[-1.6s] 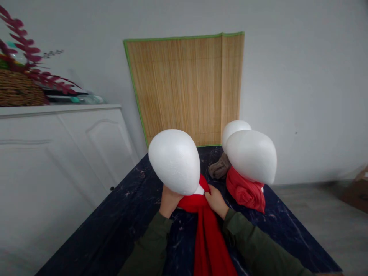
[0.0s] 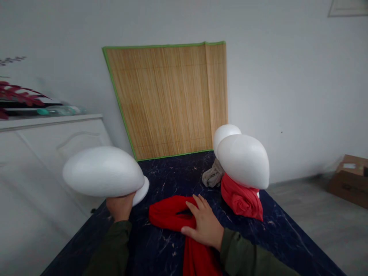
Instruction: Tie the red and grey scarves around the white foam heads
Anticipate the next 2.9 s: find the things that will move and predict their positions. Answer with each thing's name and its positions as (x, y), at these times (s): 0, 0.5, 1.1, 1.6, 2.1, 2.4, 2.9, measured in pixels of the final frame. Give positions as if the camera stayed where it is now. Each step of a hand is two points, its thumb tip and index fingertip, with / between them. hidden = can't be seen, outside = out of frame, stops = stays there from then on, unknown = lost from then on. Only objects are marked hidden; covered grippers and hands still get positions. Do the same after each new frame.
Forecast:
white foam head: (106, 174) (116, 167) (123, 161) stops
deep red scarf: (183, 222) (183, 222) (183, 217) (185, 224) (173, 208) (172, 210) (167, 207)
right hand: (181, 233)/(187, 203) (183, 231)/(186, 208) (187, 225)/(184, 204) (187, 229)/(179, 212) (175, 267)/(174, 226) (174, 262)/(172, 231) (199, 224)/(193, 227)

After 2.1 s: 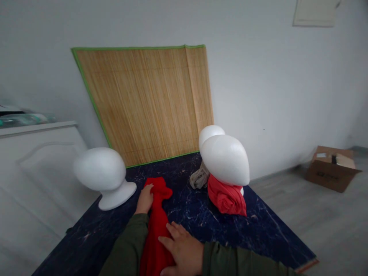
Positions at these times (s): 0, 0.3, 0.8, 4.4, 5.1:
white foam head: (226, 160) (226, 160) (226, 160) (139, 200) (57, 209)
deep red scarf: (158, 217) (157, 219) (130, 247) stops
coral red scarf: (227, 197) (227, 197) (227, 197) (168, 270) (162, 230)
left hand: (151, 191)/(154, 186) (164, 196)/(163, 191) (175, 223)/(177, 210) (147, 243)/(137, 218) (93, 226)/(59, 234)
right hand: outside/(159, 237) outside/(157, 242) (182, 231)/(177, 235) (170, 225)/(166, 220) (158, 266)/(162, 258)

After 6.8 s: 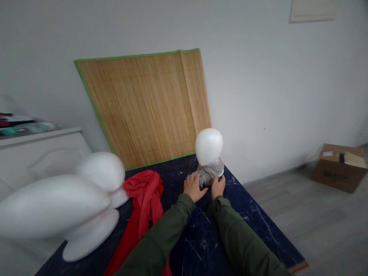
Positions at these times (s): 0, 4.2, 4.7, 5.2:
grey scarf: (208, 172) (167, 247) stops
right hand: (217, 176)/(221, 174) (168, 236)/(175, 238) (176, 239)/(169, 236) (177, 234)/(168, 235)

